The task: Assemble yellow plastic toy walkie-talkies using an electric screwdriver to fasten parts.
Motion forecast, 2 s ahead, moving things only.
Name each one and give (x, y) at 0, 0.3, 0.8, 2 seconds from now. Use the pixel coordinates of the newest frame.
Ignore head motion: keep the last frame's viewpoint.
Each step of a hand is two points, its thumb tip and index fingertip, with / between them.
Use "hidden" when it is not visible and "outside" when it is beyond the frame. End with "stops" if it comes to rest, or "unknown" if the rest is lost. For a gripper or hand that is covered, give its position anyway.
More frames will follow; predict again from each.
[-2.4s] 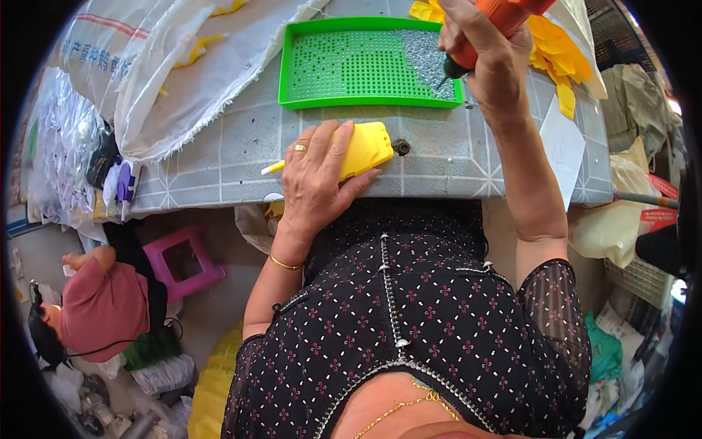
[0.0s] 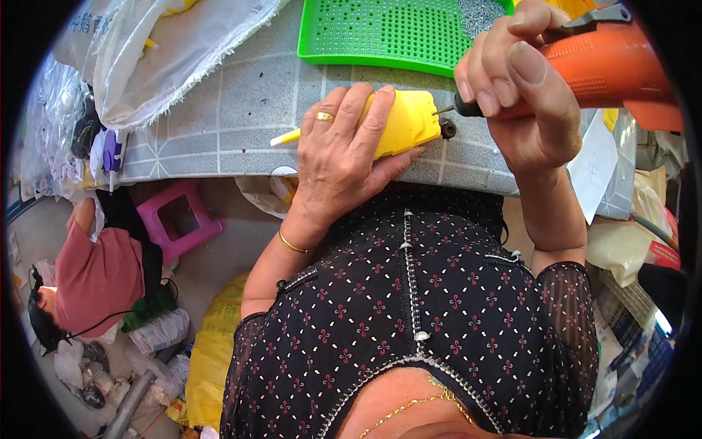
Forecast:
yellow toy walkie-talkie: (384, 124) (385, 124) (382, 121) (198, 24)
orange electric screwdriver: (592, 68) (592, 70) (613, 47) hidden
left hand: (407, 149)/(389, 92) (409, 147)/(391, 90) (406, 149)/(391, 89) (222, 199)/(175, 162)
right hand: (499, 36)/(508, 23) (489, 54)/(505, 43) (499, 53)/(502, 19) outside

